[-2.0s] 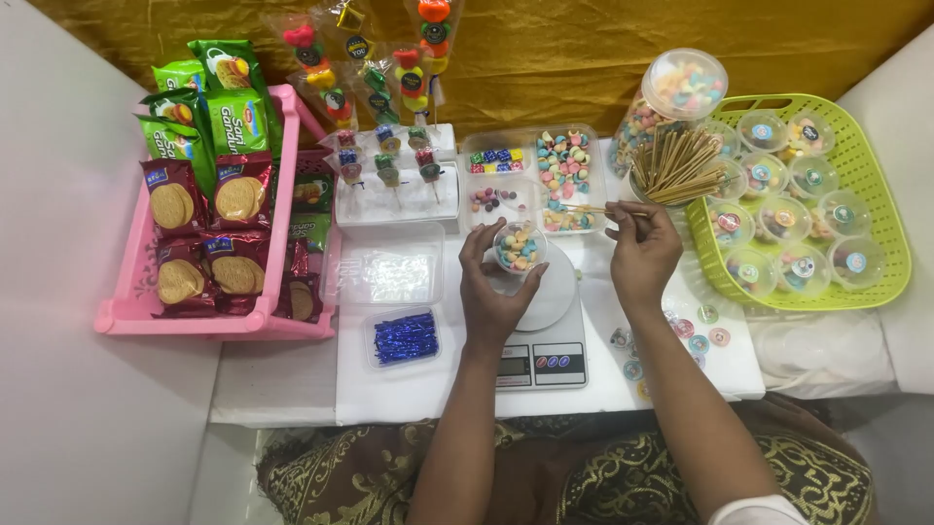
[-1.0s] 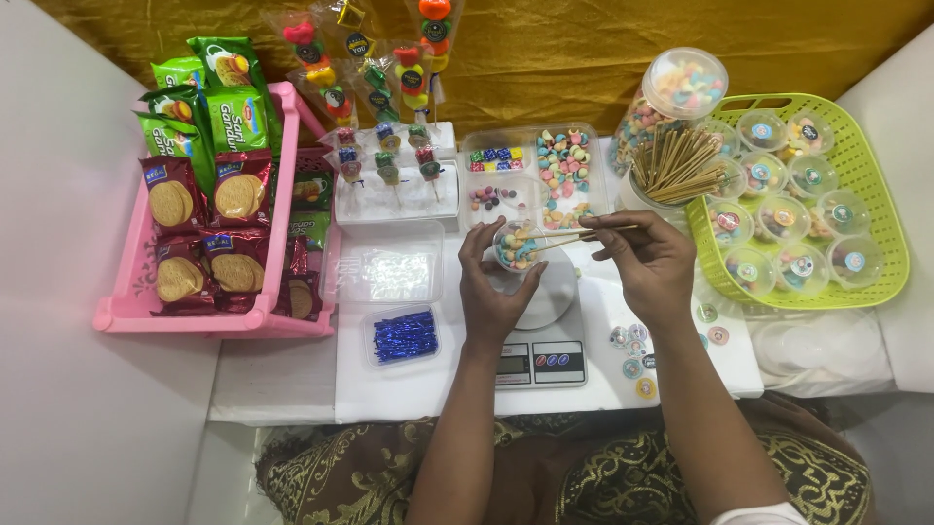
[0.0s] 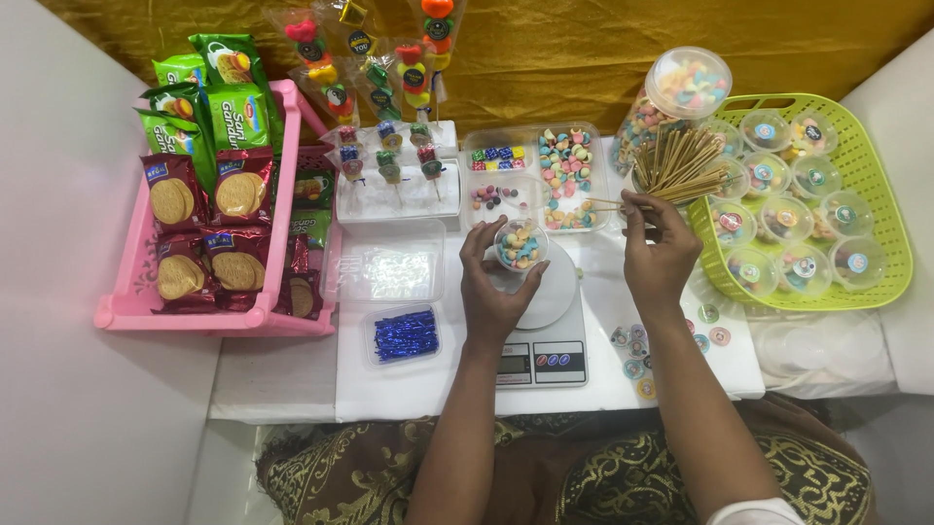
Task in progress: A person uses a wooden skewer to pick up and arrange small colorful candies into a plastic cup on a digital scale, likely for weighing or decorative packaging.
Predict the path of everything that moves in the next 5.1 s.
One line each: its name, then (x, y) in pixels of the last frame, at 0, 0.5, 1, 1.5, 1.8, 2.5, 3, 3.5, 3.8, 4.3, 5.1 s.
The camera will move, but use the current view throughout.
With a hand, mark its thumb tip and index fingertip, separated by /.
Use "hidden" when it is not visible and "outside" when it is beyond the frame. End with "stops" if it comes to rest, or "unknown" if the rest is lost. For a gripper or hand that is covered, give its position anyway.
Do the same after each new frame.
pair of wooden skewers: (620, 206) (623, 205) (574, 235) (622, 204) (617, 208) (609, 221) (623, 204) (597, 215) (602, 209) (582, 232) (618, 211)
right hand: (631, 205)/(630, 201) (640, 204)/(639, 200) (590, 228)/(593, 228) (636, 204)/(636, 200) (624, 207)/(623, 205) (635, 213)/(638, 210) (661, 204)/(663, 197) (609, 210)/(608, 205) (628, 205)/(630, 199) (608, 225)/(609, 220) (631, 208)/(625, 201)

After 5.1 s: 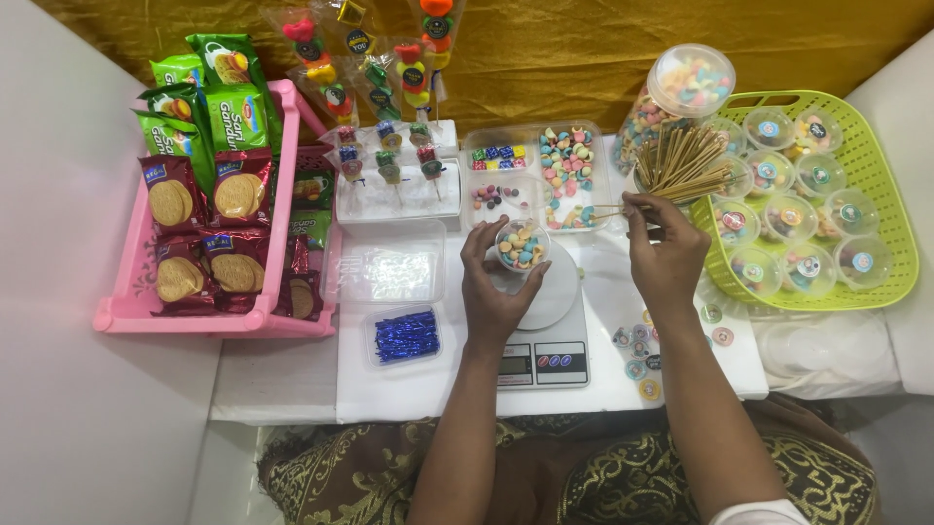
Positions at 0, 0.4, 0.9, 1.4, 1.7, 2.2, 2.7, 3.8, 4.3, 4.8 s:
right hand: (633, 208)/(627, 201) (632, 206)/(628, 200) (635, 208)/(630, 202) (651, 200)/(650, 196) (635, 215)/(637, 213) (662, 197)/(664, 192) (627, 207)/(625, 202) (643, 210)/(645, 207) (643, 205)/(643, 199) (628, 207)/(627, 201)

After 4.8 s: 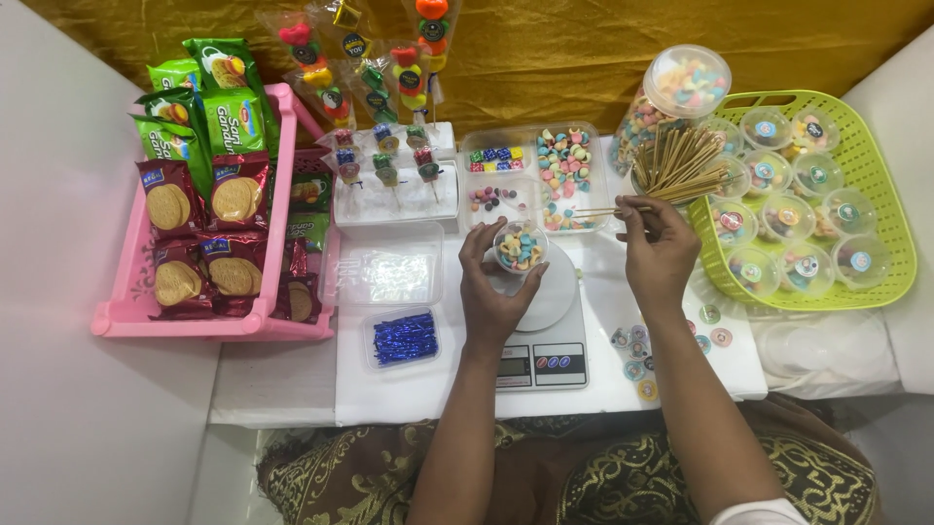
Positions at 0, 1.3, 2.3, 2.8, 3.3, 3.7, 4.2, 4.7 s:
pair of wooden skewers: (610, 211) (574, 242) (589, 221) (607, 222) (597, 224) (609, 200) (602, 201) (616, 211)
right hand: (625, 208)/(625, 202) (584, 240)/(585, 237) (601, 215)/(597, 213) (643, 211)/(643, 209) (629, 216)/(627, 213) (626, 204)/(625, 201) (616, 203)/(613, 201) (654, 204)/(655, 200)

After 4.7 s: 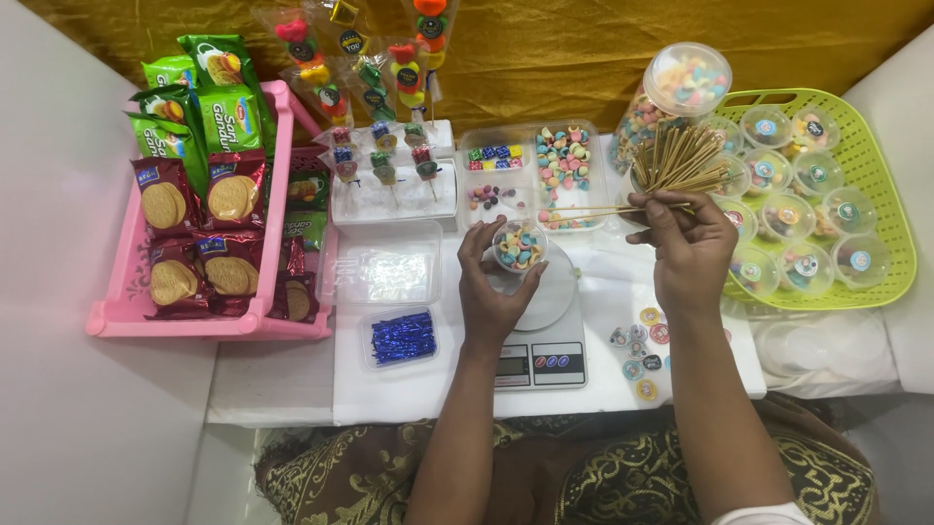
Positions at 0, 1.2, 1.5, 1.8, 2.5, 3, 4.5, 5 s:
pair of wooden skewers: (616, 210) (613, 212) (616, 211) (638, 199) (614, 206) (589, 207) (595, 212) (598, 214)
right hand: (654, 202)/(656, 198) (626, 207)/(621, 198) (628, 204)/(624, 198) (669, 193)/(669, 188) (647, 206)/(650, 200) (608, 210)/(606, 204) (609, 209)/(610, 201) (618, 208)/(616, 200)

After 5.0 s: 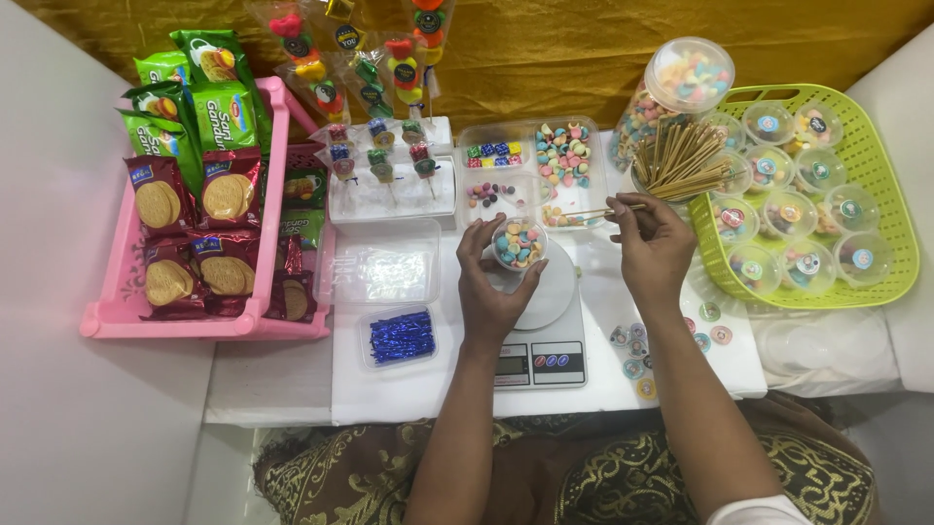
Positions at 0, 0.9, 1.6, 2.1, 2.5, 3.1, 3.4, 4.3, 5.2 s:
small clear plastic cup of candies: (518, 244) (518, 244) (517, 244) (517, 244) (518, 244) (519, 250) (535, 257) (539, 253) (536, 279)
pair of wooden skewers: (598, 213) (601, 212) (578, 235) (609, 201) (589, 209) (596, 219) stops
left hand: (542, 263)/(480, 221) (542, 263)/(480, 221) (544, 264)/(480, 221) (540, 264)/(478, 222) (541, 265)/(478, 223) (543, 271)/(481, 228) (559, 285)/(491, 233) (520, 257)/(499, 222) (515, 233)/(529, 271)
right hand: (619, 206)/(617, 198) (620, 206)/(620, 198) (599, 225)/(600, 217) (624, 206)/(626, 207) (602, 226)/(592, 224) (639, 211)/(624, 191) (585, 235)/(585, 185) (553, 264)/(559, 216) (536, 253)/(529, 256)

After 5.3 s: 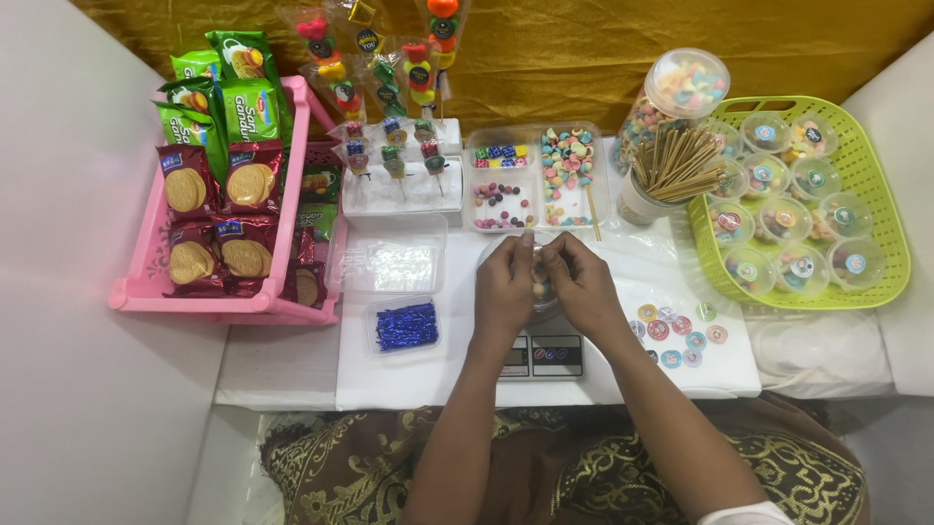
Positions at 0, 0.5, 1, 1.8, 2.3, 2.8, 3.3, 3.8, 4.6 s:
small clear plastic cup of candies: (540, 279) (541, 280) (543, 283) (544, 283) (527, 276) (494, 267) (492, 267) (492, 267) (468, 253)
left hand: (527, 232)/(538, 259) (529, 241)/(538, 240) (540, 242)/(535, 242) (535, 251)/(535, 246) (509, 244)/(519, 240) (474, 232)/(495, 244) (470, 234)/(492, 244) (468, 234)/(488, 243) (444, 238)/(472, 226)
right hand: (542, 244)/(537, 263) (544, 248)/(542, 270) (551, 245)/(546, 269) (557, 248)/(533, 275) (561, 244)/(524, 246) (549, 336)/(560, 333) (547, 342)/(561, 335) (546, 342)/(560, 337) (619, 266)/(625, 280)

